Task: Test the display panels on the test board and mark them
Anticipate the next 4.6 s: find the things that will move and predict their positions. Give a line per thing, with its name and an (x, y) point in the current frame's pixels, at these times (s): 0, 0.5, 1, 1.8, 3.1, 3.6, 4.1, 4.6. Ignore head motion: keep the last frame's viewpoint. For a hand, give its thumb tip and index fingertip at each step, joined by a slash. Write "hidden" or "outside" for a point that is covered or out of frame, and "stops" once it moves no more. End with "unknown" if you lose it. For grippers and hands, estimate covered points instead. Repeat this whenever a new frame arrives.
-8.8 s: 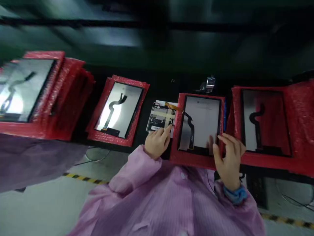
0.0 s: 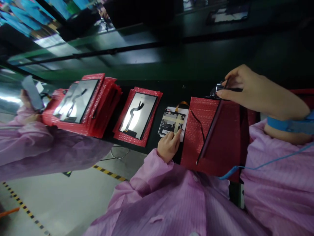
display panel with black flex cable: hidden (223, 137) (218, 133) (211, 127) (210, 128) (217, 129) (165, 121) (138, 117)
red bubble-wrap sleeve: (211, 138) (211, 138) (211, 138) (211, 138) (211, 135) (217, 134) (163, 124) (137, 119)
orange ribbon cable: (182, 104) (182, 104) (174, 115) hidden (182, 98) stops
left hand: (178, 137)/(181, 130) (194, 143)/(194, 131) (189, 130)/(193, 122) (186, 115)/(187, 117) (200, 144)/(201, 125) (197, 142)/(182, 118) unknown

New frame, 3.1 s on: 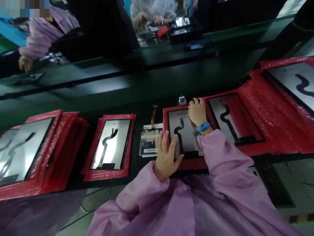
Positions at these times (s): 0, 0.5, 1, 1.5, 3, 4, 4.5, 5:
display panel with black flex cable: (184, 133) (188, 132) (143, 140) (113, 145) (110, 145) stops
red bubble-wrap sleeve: (184, 138) (187, 136) (141, 143) (112, 148) (108, 149) stops
display panel with black flex cable: (235, 119) (235, 119) (235, 119) (235, 119) (238, 130) (186, 138) (186, 136) (186, 136)
red bubble-wrap sleeve: (235, 123) (235, 123) (235, 123) (235, 123) (239, 137) (186, 143) (187, 141) (187, 141)
blue marker pen: (203, 120) (203, 120) (203, 120) (203, 120) (203, 120) (203, 120) (204, 117) (208, 151)
left hand: (180, 150)/(174, 133) (176, 149)/(158, 132) unknown
right hand: (191, 106)/(188, 105) (204, 97)/(202, 101) (189, 107)/(187, 105) (180, 108)/(181, 95) (223, 162)/(216, 160) (205, 153)/(203, 148) (203, 121)/(204, 121) (200, 154)/(201, 154)

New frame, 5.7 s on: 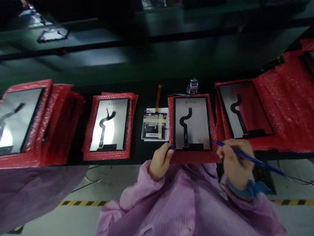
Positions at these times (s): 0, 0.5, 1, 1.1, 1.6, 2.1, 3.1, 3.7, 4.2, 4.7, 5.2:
blue marker pen: (249, 158) (208, 146) (223, 148) (251, 153) (284, 134) (292, 138) (225, 151) (214, 112) (211, 114) stops
orange ribbon cable: (158, 97) (158, 97) (158, 97) (158, 97) (158, 97) (158, 97) (158, 97) (158, 97) (154, 93) (155, 98) (171, 114)
left hand: (172, 150)/(174, 154) (178, 149)/(178, 149) (177, 149)/(178, 148) (177, 149)/(177, 148) (178, 149)/(177, 147) (176, 151)/(176, 149) (198, 154)/(199, 162) (160, 105)/(155, 97) (155, 96)/(148, 87) (156, 96)/(162, 98) (169, 112)/(169, 117)
right hand: (218, 142)/(220, 143) (193, 140)/(197, 148) (208, 140)/(207, 143) (230, 137)/(228, 136) (261, 124)/(263, 132) (267, 127)/(269, 136) (196, 148)/(182, 145) (209, 116)/(216, 105) (181, 131)/(184, 109) (180, 133)/(180, 110) (179, 116)/(178, 126)

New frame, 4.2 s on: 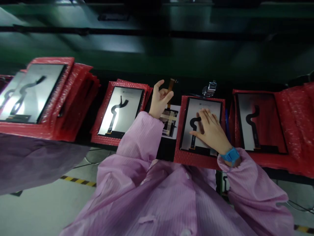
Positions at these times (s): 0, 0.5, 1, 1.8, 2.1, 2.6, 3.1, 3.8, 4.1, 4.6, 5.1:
orange ribbon cable: (171, 88) (173, 94) (184, 113) hidden hidden hidden hidden (174, 106) stops
left hand: (172, 93)/(166, 82) (176, 93)/(179, 96) (183, 110)/(182, 116) (185, 117)/(183, 122) (184, 118)/(182, 123) (186, 119)/(183, 123) (187, 120)/(185, 123) (169, 127)/(172, 124) (170, 135)/(174, 128) (178, 141)/(181, 130) (182, 135)/(183, 133)
right hand: (190, 131)/(197, 110) (191, 134)/(194, 111) (194, 117)/(190, 127) (190, 120)/(192, 127) (189, 121)/(189, 126) (189, 122)/(188, 126) (189, 122)/(188, 126) (210, 132)/(209, 124) (217, 147)/(216, 141) (215, 152)/(220, 141) (225, 159)/(231, 138)

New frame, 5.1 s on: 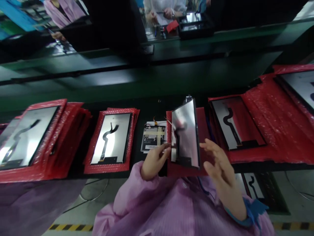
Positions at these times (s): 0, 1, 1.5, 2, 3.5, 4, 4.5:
display panel with black flex cable: (185, 134) (154, 132) (162, 127) (166, 128) hidden hidden (168, 125)
left hand: (170, 147)/(171, 145) (141, 127)/(149, 121) (137, 130)/(153, 125) (141, 133)/(154, 128) unknown
right hand: (204, 161)/(206, 141) (170, 149)/(173, 135) (175, 161)/(183, 133) (156, 139)/(152, 118) unknown

